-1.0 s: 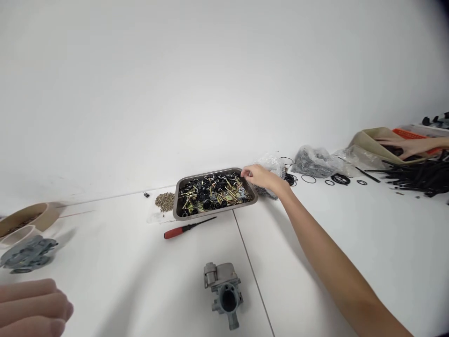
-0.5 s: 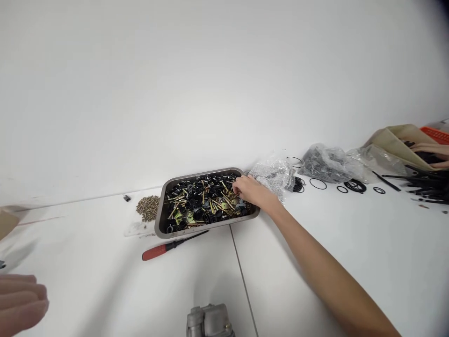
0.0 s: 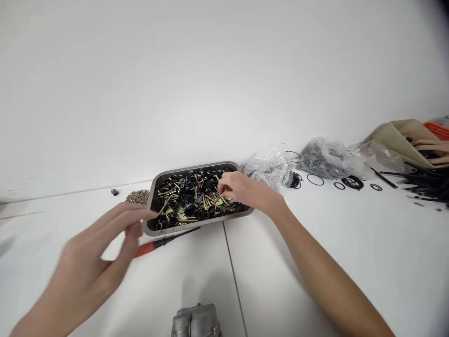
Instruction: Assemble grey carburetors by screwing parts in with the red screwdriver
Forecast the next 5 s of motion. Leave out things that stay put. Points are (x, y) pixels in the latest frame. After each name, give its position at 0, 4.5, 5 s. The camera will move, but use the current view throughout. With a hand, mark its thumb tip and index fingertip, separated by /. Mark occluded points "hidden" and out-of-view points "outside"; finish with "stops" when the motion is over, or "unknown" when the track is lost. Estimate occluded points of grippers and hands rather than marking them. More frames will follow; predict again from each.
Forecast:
right hand: (226, 192)/(224, 199) (242, 206)/(240, 207) (238, 195)/(231, 195)

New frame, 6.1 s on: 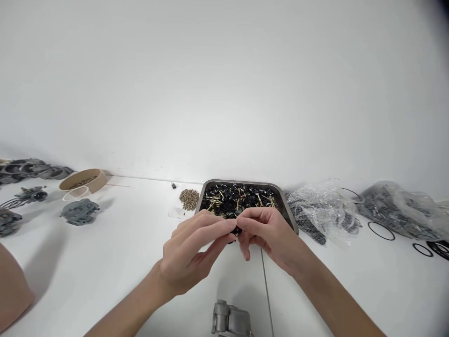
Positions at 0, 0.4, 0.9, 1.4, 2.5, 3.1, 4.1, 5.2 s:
grey carburetor: (232, 322) (232, 322) (232, 322) (232, 329) outside outside outside outside
brass shaft with black lever: (235, 230) (234, 229) (200, 290) outside outside outside outside outside
left hand: (224, 235)/(237, 229) (226, 238)/(241, 232) (194, 284)/(199, 267) outside/(187, 325) outside outside outside (195, 254)/(195, 242)
right hand: (236, 219)/(238, 235) (239, 214)/(251, 233) (244, 261)/(239, 268) outside/(242, 316) outside outside outside/(232, 331) outside/(232, 329)

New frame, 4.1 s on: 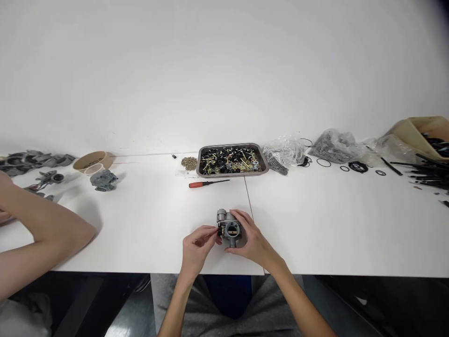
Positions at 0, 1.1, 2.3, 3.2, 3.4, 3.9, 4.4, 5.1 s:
red-handled screwdriver: (206, 183) (208, 182) (168, 172) (163, 171) stops
round brass plate: hidden hidden hidden (212, 169) (219, 166) (233, 192) (232, 211) (231, 222)
left hand: (217, 235)/(219, 230) (203, 188)/(202, 182) (160, 168)/(163, 171) (155, 167)/(158, 170) (154, 168)/(156, 171) (151, 170)/(155, 171) (149, 174)/(149, 174) (153, 174)/(151, 175)
right hand: (228, 249)/(231, 210) (228, 250)/(231, 211) (230, 172)/(228, 172) (207, 165)/(210, 164) (214, 162)/(214, 161) (228, 192)/(227, 191) (235, 214)/(227, 210) (233, 225)/(230, 224)

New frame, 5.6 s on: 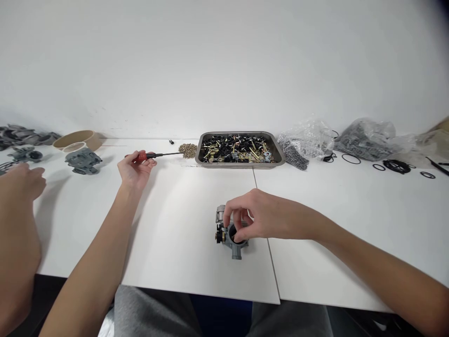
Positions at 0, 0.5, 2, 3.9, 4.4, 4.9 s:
red-handled screwdriver: (152, 155) (151, 155) (205, 174) (210, 176) (207, 175) (178, 145)
left hand: (141, 154)/(137, 157) (141, 153)/(137, 155) (194, 164)/(200, 168) (204, 168)/(206, 170) (203, 165)/(204, 168) (166, 123)/(173, 132)
right hand: (236, 241)/(231, 232) (231, 236)/(226, 226) (240, 193)/(240, 195) (239, 201)/(241, 202) (237, 199)/(235, 202) (259, 257)/(226, 210)

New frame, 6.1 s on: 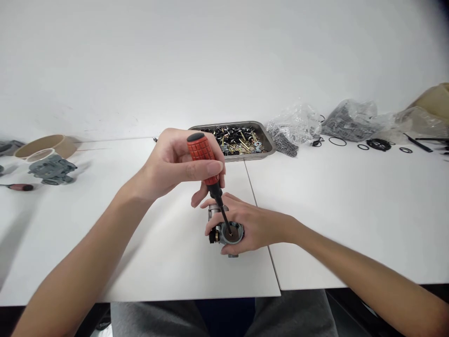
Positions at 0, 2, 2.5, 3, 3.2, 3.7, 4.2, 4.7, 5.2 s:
red-handled screwdriver: (214, 186) hidden (232, 194) (229, 193) (233, 191) (240, 202) (233, 184) (230, 182) (233, 186)

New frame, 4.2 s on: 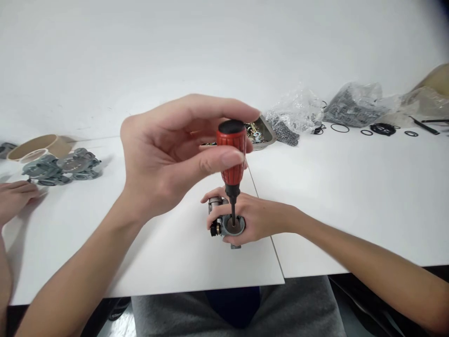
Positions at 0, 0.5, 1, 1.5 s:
left hand: (237, 158)/(255, 113) (250, 161)/(256, 114) (229, 156)/(271, 110) (241, 178)/(267, 136)

